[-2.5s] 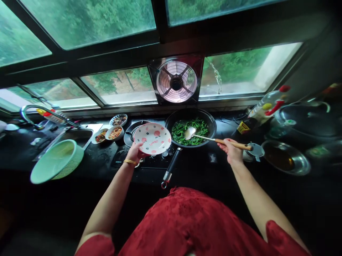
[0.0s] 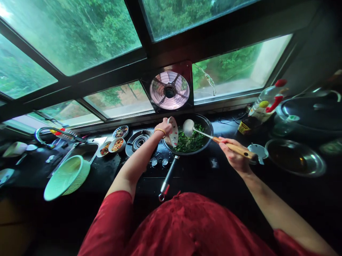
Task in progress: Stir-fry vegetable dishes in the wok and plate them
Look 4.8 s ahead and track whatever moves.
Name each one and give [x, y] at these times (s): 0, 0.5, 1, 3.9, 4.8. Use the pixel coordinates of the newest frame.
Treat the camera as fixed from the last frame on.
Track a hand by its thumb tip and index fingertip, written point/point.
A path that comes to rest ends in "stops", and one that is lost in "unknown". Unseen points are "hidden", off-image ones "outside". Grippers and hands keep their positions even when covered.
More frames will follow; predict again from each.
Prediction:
white plate with pink fruit pattern: [173, 132] [172, 133] [172, 134] [142, 182] [195, 188]
metal spatula with wooden handle: [215, 139] [222, 144] [229, 130] [206, 142] [214, 139]
left hand: [170, 126]/[168, 121] [165, 129]/[162, 125] [164, 135]/[162, 131] [134, 193]/[132, 186] [181, 187]/[183, 182]
right hand: [220, 144]/[220, 143] [229, 143]/[230, 144] [237, 130]/[240, 130] [203, 158]/[199, 157] [210, 149]/[209, 149]

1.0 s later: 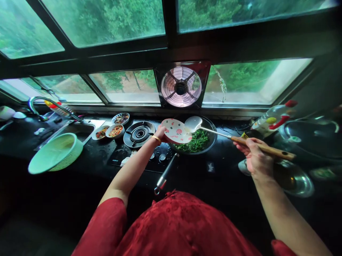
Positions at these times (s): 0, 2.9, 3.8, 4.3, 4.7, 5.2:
white plate with pink fruit pattern: [176, 131] [137, 173] [188, 187] [217, 186] [226, 181] [239, 175]
metal spatula with wooden handle: [233, 139] [207, 146] [218, 144] [210, 161] [198, 164] [198, 164]
left hand: [169, 131]/[166, 126] [127, 182]/[125, 175] [176, 185]/[177, 180] [209, 182]/[206, 176] [217, 181]/[211, 175] [228, 174]/[222, 170]
right hand: [246, 139]/[249, 140] [206, 160]/[202, 159] [217, 152]/[215, 153] [227, 176]/[218, 168] [245, 170]/[243, 172] [256, 173]/[252, 164]

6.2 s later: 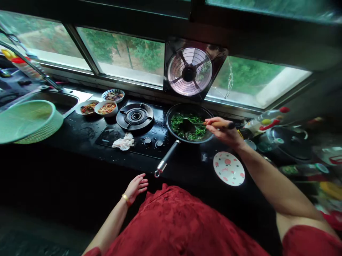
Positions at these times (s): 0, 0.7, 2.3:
metal spatula with wooden handle: [206, 127] [222, 114] [202, 143]
left hand: [144, 177]/[145, 175] [168, 158]/[170, 154] [122, 195]/[124, 191]
right hand: [208, 128]/[208, 126] [216, 105]/[221, 107] [206, 158]/[201, 155]

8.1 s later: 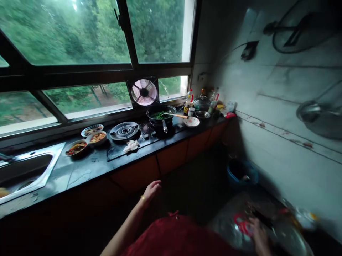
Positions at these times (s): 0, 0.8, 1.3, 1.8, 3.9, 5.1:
metal spatula with wooden handle: [176, 115] [174, 110] [175, 91] [175, 94] [174, 91] [179, 96]
black wok with long handle: [161, 114] [162, 108] stops
left hand: [163, 184]/[161, 183] [167, 127]/[168, 129] [174, 125]/[173, 128] [172, 126]/[171, 129] [171, 126]/[171, 129] [168, 127]/[171, 129]

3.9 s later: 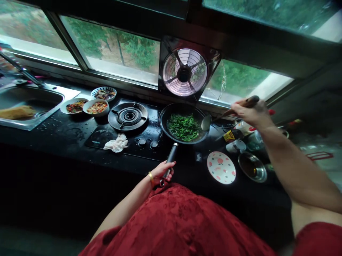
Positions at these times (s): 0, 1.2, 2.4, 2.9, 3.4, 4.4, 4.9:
metal spatula with wooden handle: [227, 114] [236, 153] [207, 141] [201, 133] [212, 117] [206, 113] [188, 124]
left hand: [175, 162]/[175, 163] [170, 160]/[175, 163] [154, 165]/[158, 166] [145, 169]/[149, 168] [143, 170]/[146, 170] [152, 150]/[152, 148] [154, 147]/[152, 144]
right hand: [227, 106]/[229, 106] [236, 167]/[227, 163] [210, 147]/[205, 148] [205, 132]/[204, 132] [215, 116]/[215, 117] [215, 114]/[214, 115] [196, 135]/[192, 133]

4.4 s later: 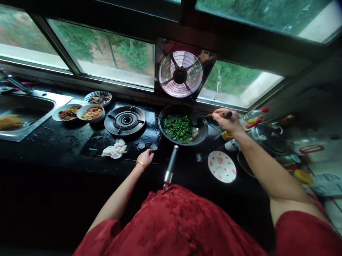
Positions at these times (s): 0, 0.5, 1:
metal spatula with wooden handle: [210, 117] [193, 128] [211, 132]
left hand: [153, 153]/[152, 151] [154, 150]/[152, 148] [156, 152]/[155, 145]
right hand: [214, 114]/[213, 115] [197, 137]/[192, 135] [219, 149]/[217, 145]

